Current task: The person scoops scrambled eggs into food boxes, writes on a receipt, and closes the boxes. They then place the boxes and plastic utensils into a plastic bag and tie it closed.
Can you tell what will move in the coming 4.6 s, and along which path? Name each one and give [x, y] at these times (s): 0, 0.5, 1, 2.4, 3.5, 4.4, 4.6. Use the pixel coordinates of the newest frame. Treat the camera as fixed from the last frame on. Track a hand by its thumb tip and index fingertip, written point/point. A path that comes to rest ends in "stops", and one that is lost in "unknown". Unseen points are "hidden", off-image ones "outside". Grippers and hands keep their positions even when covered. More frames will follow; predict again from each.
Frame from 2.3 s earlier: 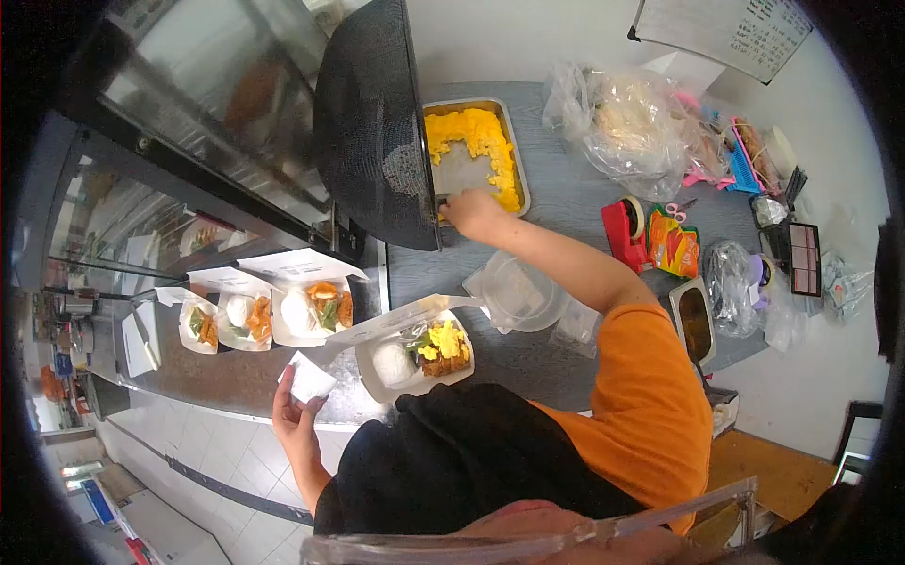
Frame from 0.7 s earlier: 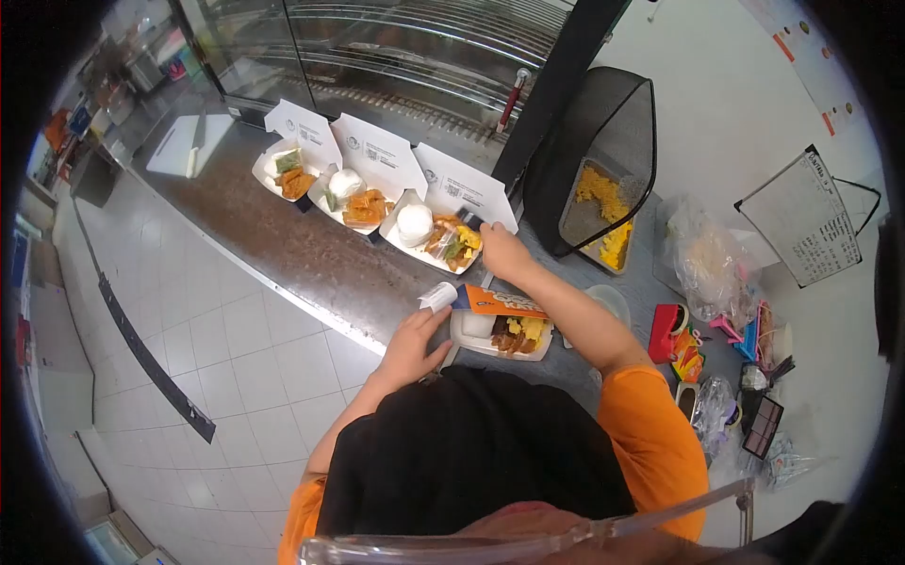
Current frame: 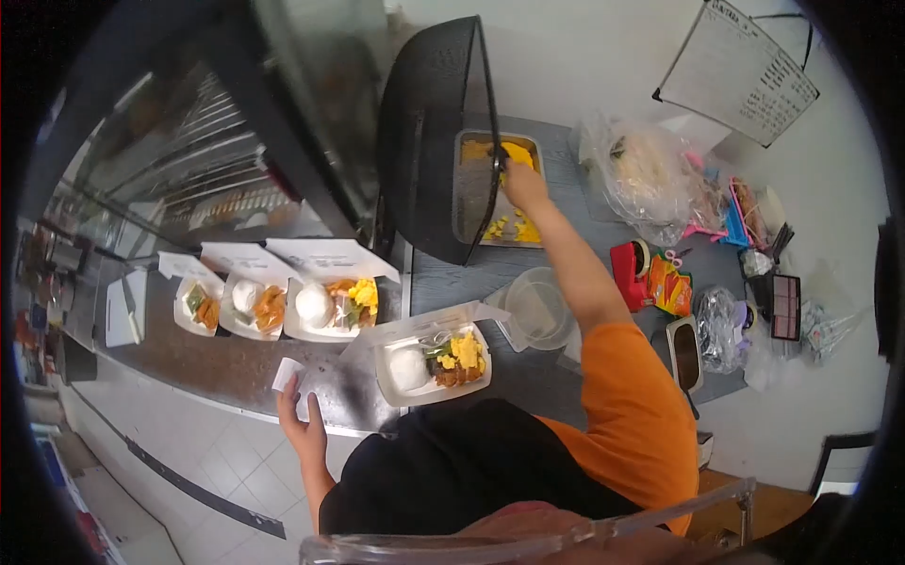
black serving spoon: [501, 157] [475, 173] [480, 204] hidden [535, 211] [264, 322] [264, 309]
white paper receipt: [290, 379] [305, 359] [305, 371] [312, 438] [292, 427] [210, 417] [222, 415]
left hand: [312, 399]/[297, 378] [326, 384]/[313, 360] [325, 395]/[311, 372] [335, 453]/[316, 437] [312, 443]/[294, 426] [214, 426]/[205, 413] [223, 423]/[216, 410]
right hand: [507, 169]/[509, 169] [472, 203]/[474, 201] [498, 219]/[495, 214] [494, 233]/[493, 234] [541, 207]/[541, 212] [285, 334]/[283, 326] [286, 328]/[281, 316]

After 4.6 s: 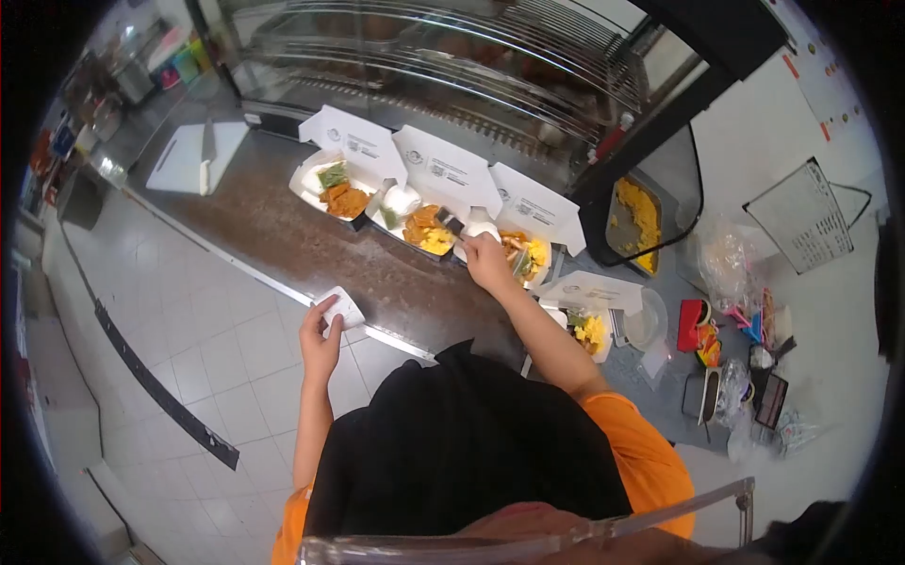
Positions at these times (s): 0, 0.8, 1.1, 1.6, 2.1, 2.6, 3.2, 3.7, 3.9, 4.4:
black serving spoon: [450, 220] [656, 212] [620, 192] [620, 197] [620, 197] [618, 236] [629, 229] [704, 277] [661, 275] [356, 184]
white paper receipt: [341, 308] [446, 262] [440, 283] [457, 289] [459, 297] [472, 292] [460, 311] [409, 290] [354, 297] [239, 363]
left hand: [339, 317]/[335, 299] [446, 273]/[439, 253] [440, 294]/[430, 276] [457, 299]/[447, 281] [457, 308]/[449, 289] [470, 304]/[464, 285] [458, 322]/[452, 303] [412, 305]/[407, 286] [362, 309]/[354, 292] [242, 371]/[233, 358]
right hand: [469, 247]/[466, 235] [663, 225]/[664, 225] [614, 201]/[613, 202] [623, 214]/[621, 216] [627, 210]/[626, 208] [628, 254]/[632, 250] [637, 235]/[636, 243] [711, 281]/[704, 282] [673, 285]/[668, 283] [369, 205]/[365, 193]

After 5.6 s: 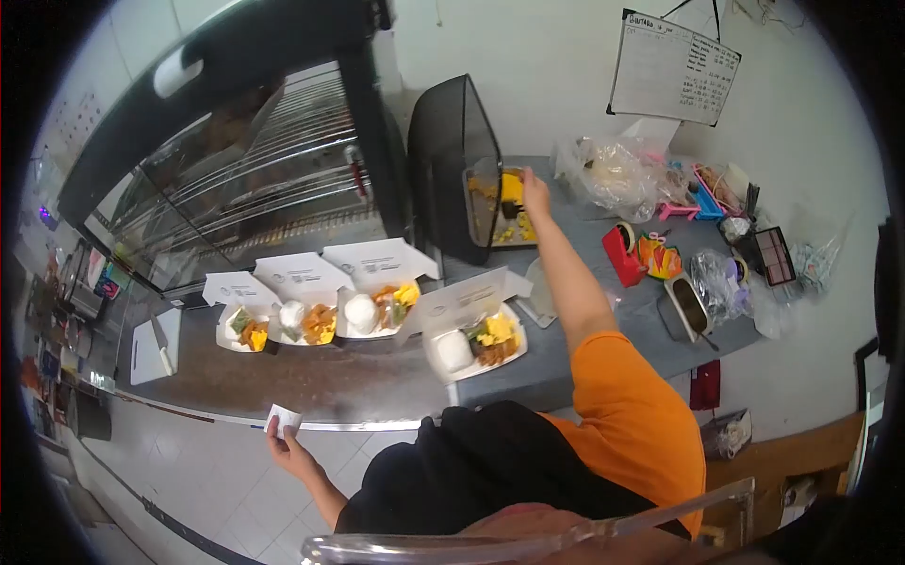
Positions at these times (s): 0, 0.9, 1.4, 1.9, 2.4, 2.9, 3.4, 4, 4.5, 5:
white paper receipt: [284, 420] [484, 352] [589, 343] [577, 341] stops
black mesh food cover: [454, 167] [494, 203] [491, 217] stops
blue pen: hidden hidden [711, 323] [697, 382] [600, 356] [592, 365] [599, 366] [595, 371] stops
left hand: [286, 428]/[274, 417] [482, 362]/[476, 350] [584, 362]/[588, 339] [578, 363]/[568, 335] [579, 367]/[566, 334] [574, 368]/[564, 334] [577, 368]/[566, 334] [575, 368]/[565, 334] [570, 366]/[565, 334] [567, 365]/[565, 334]
right hand: [520, 169]/[522, 172] [562, 234]/[560, 230] [714, 319]/[711, 315] [700, 379]/[695, 371] [586, 352]/[581, 350] [581, 360]/[577, 355] [587, 359]/[584, 353] [581, 366]/[579, 359] stops

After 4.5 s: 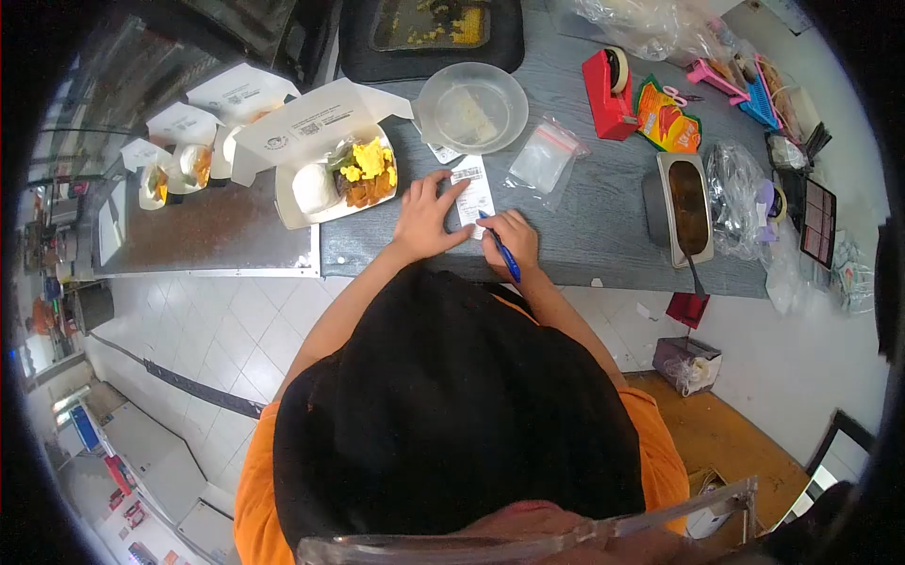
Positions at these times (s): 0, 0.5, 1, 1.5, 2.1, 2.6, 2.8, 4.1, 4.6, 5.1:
blue pen: [502, 249] [502, 250] [500, 263] [498, 264] [504, 266] [501, 277] [503, 268] [502, 270] [499, 250] hidden
left hand: [466, 229]/[465, 181] [460, 226]/[464, 182] [461, 226]/[466, 183] [459, 225]/[465, 182] [460, 226]/[465, 183] [461, 225]/[464, 183] [461, 225]/[465, 183] [467, 233]/[463, 182] [466, 236]/[463, 187] [495, 203]/[499, 175]
right hand: [491, 233]/[484, 224] [488, 236]/[486, 228] [484, 248]/[480, 239] [479, 254]/[480, 244] [493, 249]/[497, 247] [489, 259]/[493, 256] [488, 257]/[495, 255] [490, 257]/[496, 260] [494, 258]/[505, 260] [457, 204]/[455, 187]

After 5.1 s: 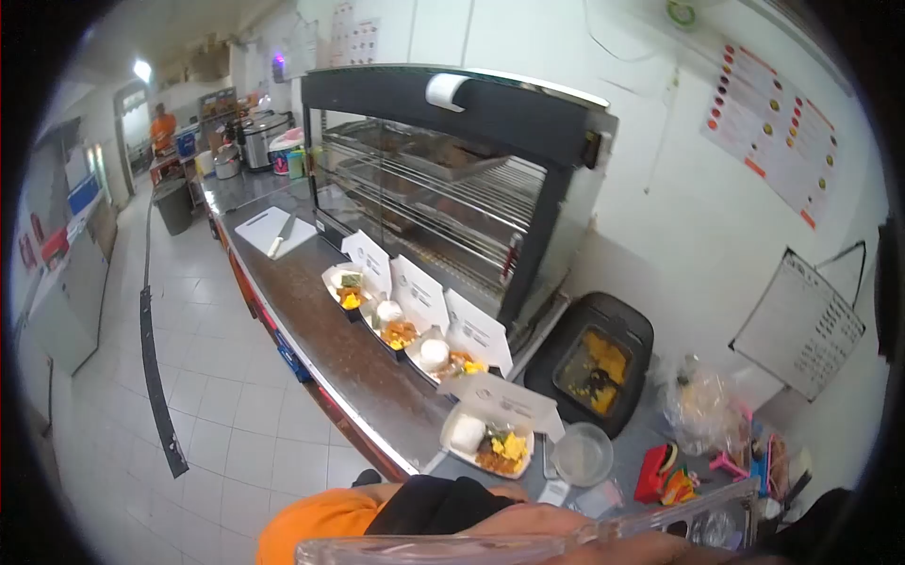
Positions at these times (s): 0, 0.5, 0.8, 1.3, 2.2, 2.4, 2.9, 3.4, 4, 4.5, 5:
white paper receipt: [553, 494] hidden hidden hidden hidden hidden [547, 481] [585, 499] stops
blue pen: hidden hidden hidden hidden hidden hidden [519, 492] [568, 520] stops
orange and white katsu meal box: [488, 439] [488, 439] [488, 439] [488, 439] [488, 439] [488, 439] [488, 439] [490, 439] [488, 493] stops
left hand: [555, 512]/[568, 497] [384, 396]/[392, 398] [332, 361]/[334, 350] [339, 358]/[337, 352] [320, 338]/[317, 323] [256, 205]/[234, 192] [374, 293]/[368, 263] [452, 422]/[449, 406] [448, 469]/[435, 433] [454, 475]/[455, 466] [452, 498]/[456, 459]
right hand: [533, 502]/[540, 491] [461, 390]/[469, 379] [463, 359]/[473, 350] [482, 341]/[494, 333] [502, 397]/[518, 394] [499, 453]/[516, 452] [525, 494]/[529, 485] [570, 524]/[574, 504] [531, 502]/[526, 481] [530, 496]/[535, 483] [505, 525]/[534, 492]

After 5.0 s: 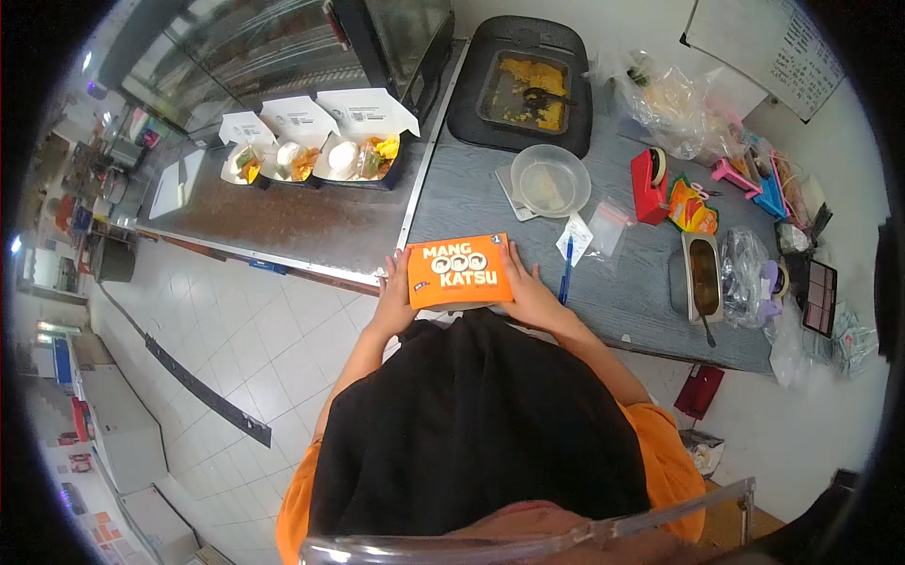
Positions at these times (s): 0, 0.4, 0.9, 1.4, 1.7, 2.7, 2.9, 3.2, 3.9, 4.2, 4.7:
orange and white katsu meal box: [458, 273] [456, 270] [487, 262] [510, 251] stops
orange and white katsu meal box: [358, 157] [358, 157] [358, 157] [351, 164] [342, 191] [345, 194] [342, 193] [346, 196] [375, 204] stops
small clear sachet of greens: [369, 162] [369, 162] [369, 162] [369, 162] [369, 162] [364, 200] [359, 196] [359, 196] [359, 196] hidden hidden
left hand: [426, 291]/[406, 247] [436, 314]/[438, 262] [460, 292]/[466, 258] [375, 198]/[371, 192] [373, 221]/[374, 216] [330, 218]/[338, 212] [319, 177]/[318, 156] [331, 145]/[329, 116] [333, 192]/[343, 177] [343, 219]/[343, 187] [348, 236]/[358, 198]
right hand: [493, 296]/[506, 244] [485, 302]/[472, 258] [513, 284]/[497, 266] [441, 202]/[437, 184] [404, 163]/[404, 129] [380, 193]/[384, 170] [387, 154]/[401, 115] [400, 168]/[400, 159] [412, 183]/[420, 170] [408, 216]/[417, 183] [396, 240]/[387, 203]

